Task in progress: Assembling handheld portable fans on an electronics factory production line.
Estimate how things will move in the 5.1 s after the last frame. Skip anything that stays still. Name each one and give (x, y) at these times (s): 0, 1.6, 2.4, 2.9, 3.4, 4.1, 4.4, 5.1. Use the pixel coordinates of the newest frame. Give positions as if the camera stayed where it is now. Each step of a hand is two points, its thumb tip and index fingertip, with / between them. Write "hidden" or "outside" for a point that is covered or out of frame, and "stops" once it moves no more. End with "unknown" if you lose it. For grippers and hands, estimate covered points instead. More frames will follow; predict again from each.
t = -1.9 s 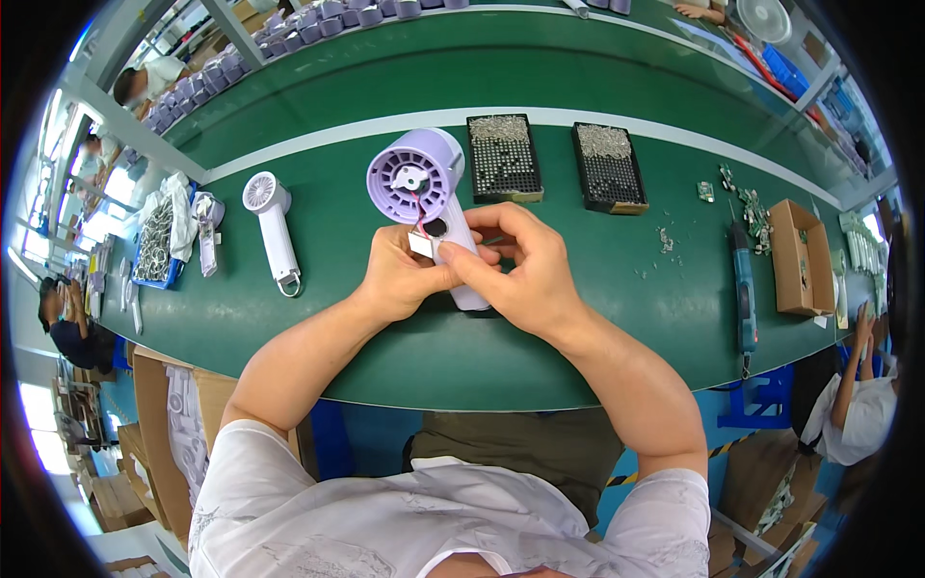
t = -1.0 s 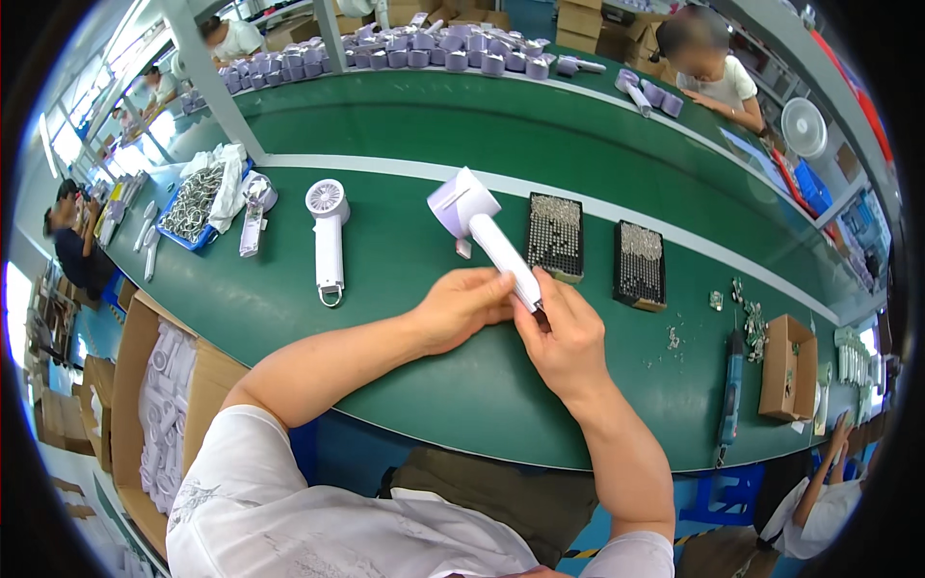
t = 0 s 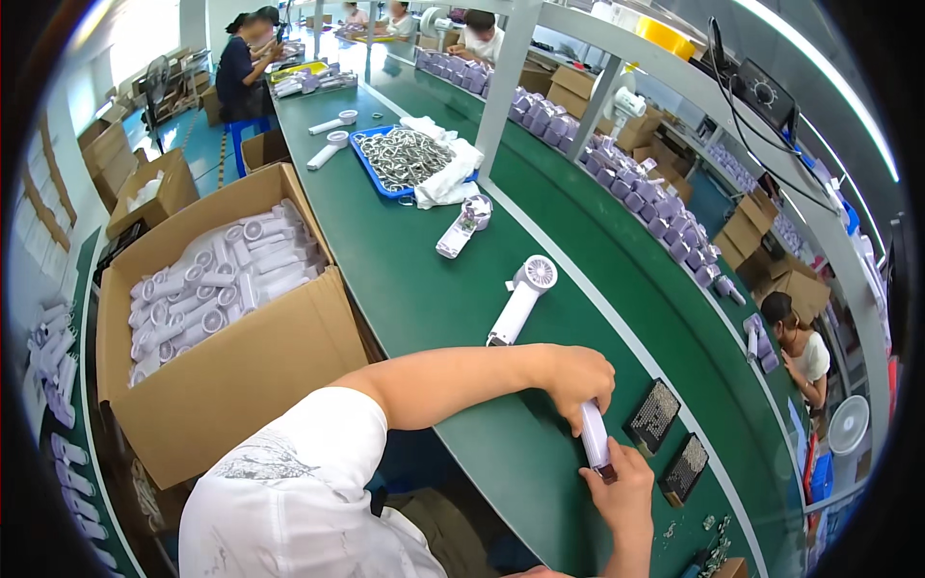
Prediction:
lavender handheld fan body: (590, 423) (570, 381) (582, 414) stops
lavender fan cover with grille: (596, 423) (569, 390) (585, 418) stops
metal hanging ring: (608, 474) hidden (596, 462) stops
left hand: (572, 430)/(592, 412) (551, 391)/(575, 361) (561, 425)/(586, 404) (567, 436)/(584, 415) (565, 430)/(587, 411) stops
right hand: (591, 471)/(615, 438) (566, 432)/(567, 432) (575, 457)/(573, 465) (579, 474)/(607, 459) (585, 468)/(611, 454) stops

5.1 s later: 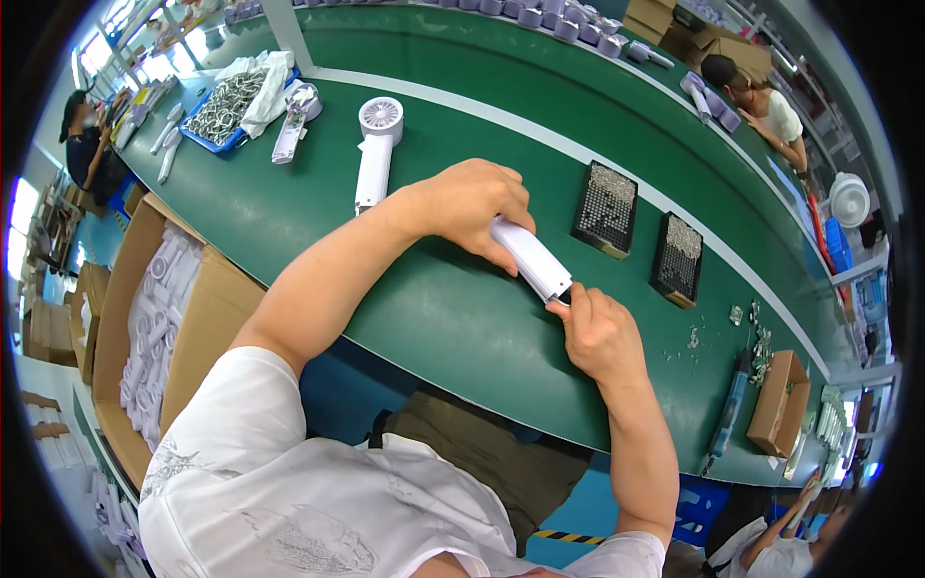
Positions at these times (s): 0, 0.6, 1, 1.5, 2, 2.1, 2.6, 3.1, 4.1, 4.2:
lavender handheld fan body: (515, 246) (516, 244) (517, 246) (518, 237) stops
lavender fan cover with grille: (523, 246) (524, 243) (524, 245) (525, 236) (532, 227) stops
metal hanging ring: (562, 301) (564, 301) (565, 300) (572, 294) stops
left hand: (507, 267)/(525, 232) (505, 269)/(521, 226) (507, 266)/(519, 229) (493, 255)/(538, 194) (505, 238)/(536, 169) stops
right hand: (548, 307)/(576, 286) (550, 310)/(579, 280) (551, 309)/(578, 282) (561, 303)/(583, 273) (566, 293)/(588, 278) (567, 293)/(588, 280) (568, 291)/(584, 287) (563, 294)/(584, 285) (573, 293)/(591, 287) (572, 293)/(588, 290)

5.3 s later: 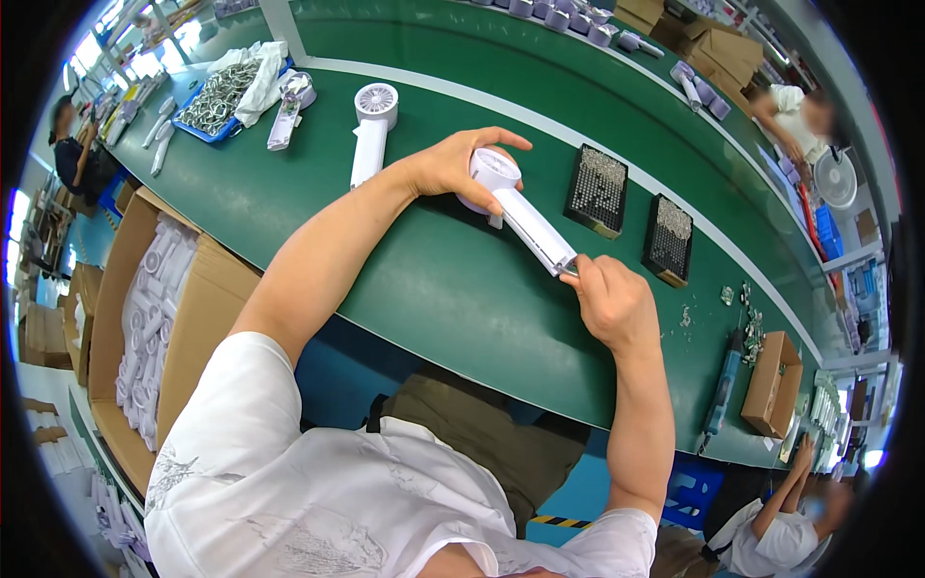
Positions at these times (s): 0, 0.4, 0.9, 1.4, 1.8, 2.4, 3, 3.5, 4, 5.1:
lavender handheld fan body: (513, 210) (514, 210) (544, 255) (540, 252) (546, 266) (548, 274) (558, 283) (557, 284) (563, 285) (569, 291)
lavender fan cover with grille: (522, 208) (523, 208) (551, 254) (549, 251) (557, 268) (559, 276) (569, 279) (571, 280) (577, 284) (584, 279)
metal hanging ring: (569, 270) (604, 266) hidden hidden hidden hidden hidden hidden hidden hidden
left hand: (496, 215)/(528, 151) (496, 217)/(529, 149) (528, 270)/(566, 186) (518, 273)/(562, 189) (525, 288)/(571, 219) (529, 285)/(575, 206) (535, 282)/(584, 202) (536, 283)/(584, 228) (542, 286)/(571, 235) (541, 292)/(572, 234)
right hand: (567, 272)/(586, 263) (599, 275)/(616, 270) (559, 285)/(577, 258) (542, 279)/(564, 260) (547, 300)/(573, 277) (545, 289)/(578, 251) (536, 258)/(565, 219) (542, 256)/(567, 219) (549, 261)/(583, 222) (556, 266)/(592, 222)

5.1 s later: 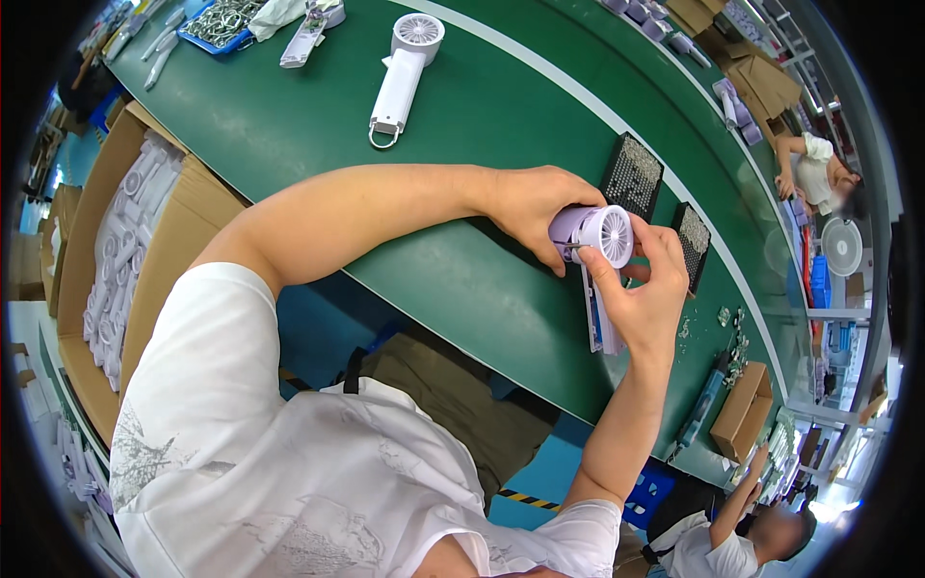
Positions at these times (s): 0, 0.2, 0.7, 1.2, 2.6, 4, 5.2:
left hand: (557, 273)/(600, 221) (555, 272)/(598, 220) (560, 276)/(608, 222) (567, 271)/(606, 226) (577, 267)/(606, 226) (578, 265)/(610, 228) (586, 267)/(620, 224)
right hand: (583, 252)/(626, 215) (584, 252)/(627, 217) (582, 252)/(627, 217) (582, 254)/(624, 217) (587, 255)/(636, 220) (592, 252)/(637, 219) (614, 252)/(645, 218)

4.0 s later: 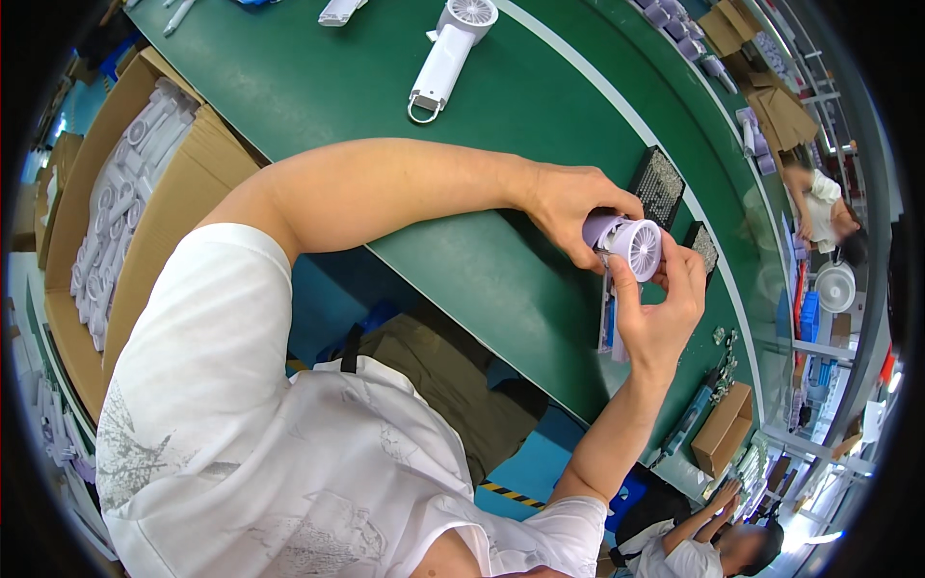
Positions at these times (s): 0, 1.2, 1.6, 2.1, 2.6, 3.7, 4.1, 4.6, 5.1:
right hand: (614, 258)/(660, 233) (634, 262)/(666, 233) (629, 260)/(660, 232) (622, 261)/(657, 234) (624, 266)/(658, 238) (619, 264)/(653, 237) (622, 266)/(657, 238) (618, 267)/(656, 239) (626, 270)/(660, 237)

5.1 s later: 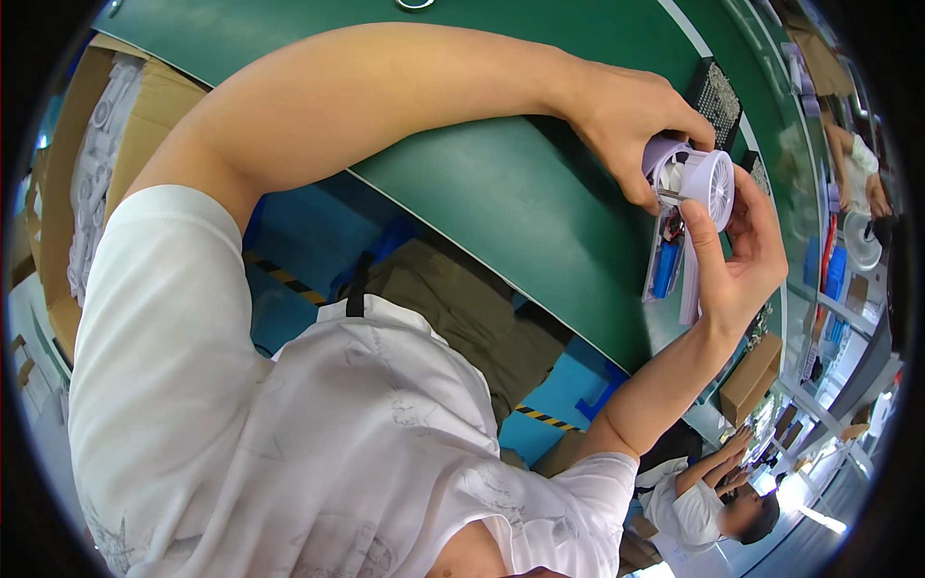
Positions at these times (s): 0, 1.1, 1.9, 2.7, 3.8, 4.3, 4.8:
lavender handheld fan body: (663, 217) (661, 218) (661, 219) (647, 213) stops
lavender fan cover with grille: (699, 225) (699, 227) (734, 242) (714, 246) (736, 241) stops
blue cylindrical battery: (665, 269) (659, 272) (657, 275) (649, 269) (648, 247) (676, 254) (687, 264)
left hand: (645, 202)/(689, 163) (643, 201)/(679, 166) (637, 200)/(672, 169) (619, 194)/(671, 163) stops
right hand: (686, 199)/(726, 164) (676, 203)/(722, 169) (738, 213)/(763, 180) (699, 222)/(744, 203) (642, 256)/(656, 253) (668, 248)/(671, 244) (665, 240)/(680, 241)

